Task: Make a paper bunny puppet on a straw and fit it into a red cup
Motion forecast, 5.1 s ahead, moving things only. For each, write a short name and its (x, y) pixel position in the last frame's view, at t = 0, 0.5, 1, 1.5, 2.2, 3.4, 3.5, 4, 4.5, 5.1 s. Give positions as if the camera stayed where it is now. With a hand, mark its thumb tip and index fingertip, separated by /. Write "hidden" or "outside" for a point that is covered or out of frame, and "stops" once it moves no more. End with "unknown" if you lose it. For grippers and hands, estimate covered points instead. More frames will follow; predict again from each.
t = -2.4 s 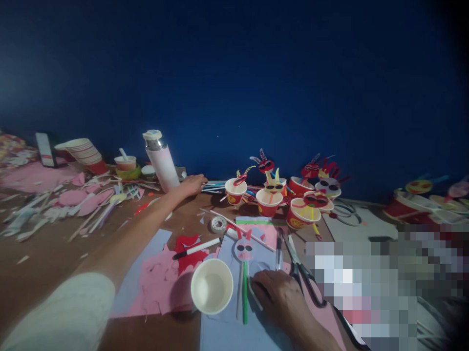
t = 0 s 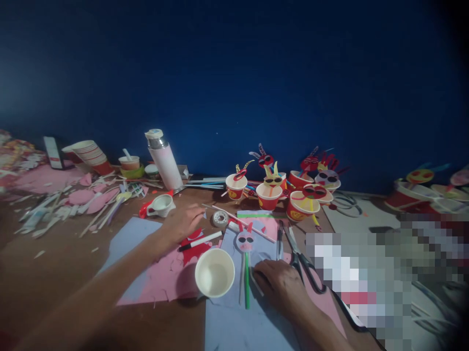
pale pink straw: (231, 215) (231, 215) (237, 216) (210, 218) (174, 227) (196, 219) (201, 216) (202, 171) (200, 182) (195, 207)
left hand: (201, 213)/(205, 213) (194, 232)/(199, 233) (192, 235)/(197, 235) (192, 226)/(198, 214) (181, 226)/(187, 224) (192, 224)/(201, 219) (191, 220)/(200, 217) (204, 176)/(204, 173) (209, 181)/(209, 177) (193, 235)/(196, 237)
right hand: (258, 271)/(257, 277) (268, 256)/(264, 258) (269, 234)/(271, 237) (249, 237)/(249, 241) (231, 208)/(231, 213) (217, 225)/(216, 228) (220, 223)/(218, 219) (251, 259)/(243, 250) (256, 273)/(247, 274) (236, 331)/(247, 337)

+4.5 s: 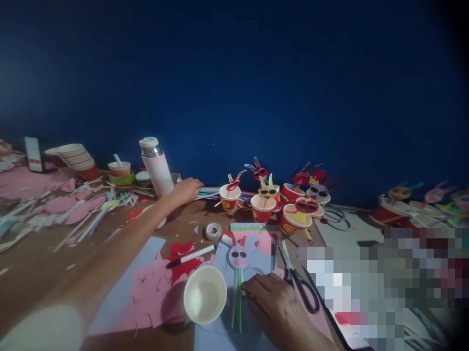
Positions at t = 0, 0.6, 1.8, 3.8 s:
red paper cup: (204, 295) (204, 295) (203, 303) (182, 228)
pale pink straw: (199, 191) (199, 206) stops
small cut piece of light blue paper: (256, 265) (256, 265) (256, 265) (226, 284)
left hand: (204, 191)/(204, 187) (185, 251)/(188, 253) (182, 317)/(203, 248) unknown
right hand: (251, 294)/(241, 295) outside outside/(231, 347) (242, 305)/(239, 309)

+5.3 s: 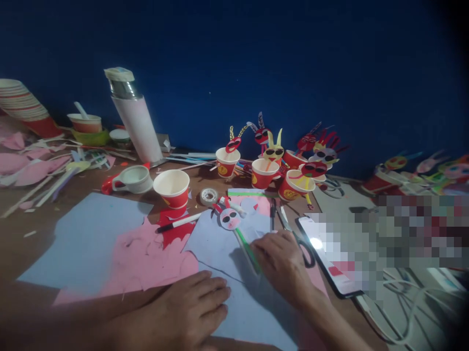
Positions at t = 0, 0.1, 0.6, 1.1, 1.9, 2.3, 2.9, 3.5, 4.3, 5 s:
pink paper bunny puppet on a green straw: (234, 227) (234, 227) (234, 227) (232, 226) (252, 188) (243, 193) (245, 194) (235, 203) (233, 206) (240, 201)
large light blue paper sheet: (253, 312) (252, 314) (222, 294) stops
left hand: outside/(232, 315) (222, 349)/(231, 315) (197, 294)/(215, 277) (195, 260)/(204, 263) (235, 205)/(238, 216) (236, 218)/(231, 225) (234, 222)/(231, 224) (227, 226)/(225, 229) (224, 229)/(218, 230) (229, 223)/(225, 226)
right hand: (255, 246)/(253, 253) (261, 237)/(258, 242) (247, 239)/(251, 239) (247, 238)/(248, 240) (246, 199)/(254, 205) (237, 204)/(246, 208) (237, 205)/(242, 213) (232, 214)/(233, 220) (228, 216)/(228, 222) (232, 212)/(235, 217)

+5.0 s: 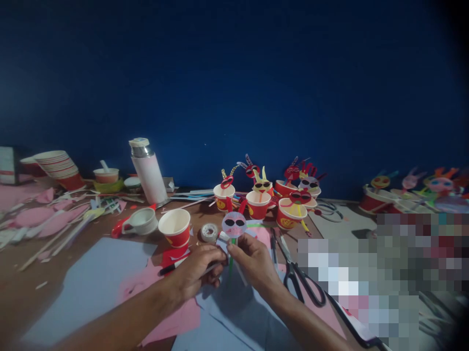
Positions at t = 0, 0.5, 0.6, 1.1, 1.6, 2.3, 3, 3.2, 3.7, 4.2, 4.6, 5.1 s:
red paper cup: (175, 228) (175, 228) (175, 228) (175, 228) (175, 228) (175, 228) (174, 232) (174, 233) (179, 239) (179, 242) (170, 241) (162, 238)
pink paper bunny puppet on a green straw: (234, 234) (237, 236) (236, 237) (236, 238) (239, 235) (237, 240) (248, 229) (247, 231) (230, 250) (216, 261) stops
smartphone with lit screen: (343, 291) (343, 291) (343, 291) (343, 291) (343, 291) (343, 291) (343, 291) (343, 291) (343, 291) (343, 291) (343, 291) (327, 293)
left hand: (227, 257)/(224, 260) (227, 256)/(222, 258) (228, 258)/(221, 259) (228, 257)/(223, 260) (223, 256)/(224, 249) (228, 253)/(223, 253) unknown
right hand: (229, 245)/(233, 251) (228, 247)/(237, 258) (228, 247)/(236, 258) (231, 251)/(241, 259) (232, 247)/(244, 255) (226, 258)/(228, 257) (233, 240)/(233, 239) (232, 245)/(231, 240) (234, 270)/(238, 269) (234, 267)/(236, 271) (250, 268)/(252, 278) (290, 238)/(293, 249)

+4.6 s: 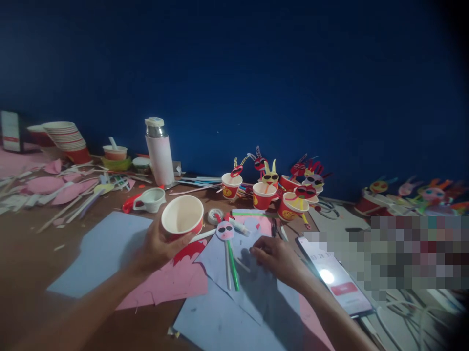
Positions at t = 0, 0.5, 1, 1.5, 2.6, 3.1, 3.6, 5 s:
red paper cup: (182, 218) (175, 215) (177, 218) (180, 218) (183, 230) (197, 258) (202, 244) (195, 237)
black-handled scissors: (284, 235) (284, 235) (284, 235) (289, 252) (245, 245) (241, 235) (254, 227) (240, 261)
smartphone with lit screen: (333, 274) (322, 273) (314, 241) (345, 270) stops
left hand: (193, 230)/(179, 205) (192, 227)/(180, 206) (195, 228)/(182, 207) (195, 230)/(184, 208) (197, 248)/(188, 214) (201, 287)/(202, 238) (188, 225)/(197, 219) (186, 215)/(196, 219)
right hand: (254, 249)/(255, 257) (294, 226)/(294, 236) (290, 252)/(299, 256) (294, 259)/(299, 261) (231, 258)/(225, 241) (222, 252)/(224, 234) (235, 239)/(235, 226) (239, 277)/(230, 275)

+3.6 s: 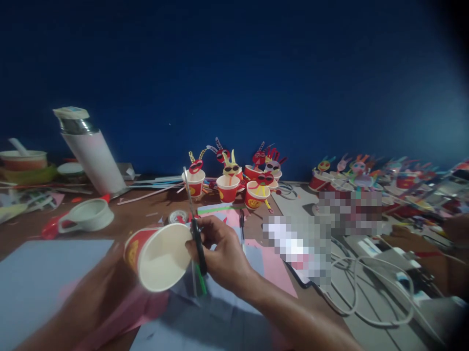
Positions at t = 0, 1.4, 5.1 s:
red paper cup: (159, 256) (151, 251) (146, 246)
black-handled scissors: (196, 232) (179, 277) (180, 271)
left hand: (132, 240)/(150, 230) (133, 228)/(150, 229) (123, 233)/(125, 247)
right hand: (189, 245)/(189, 230) (198, 286)/(188, 286) (168, 277)/(158, 268)

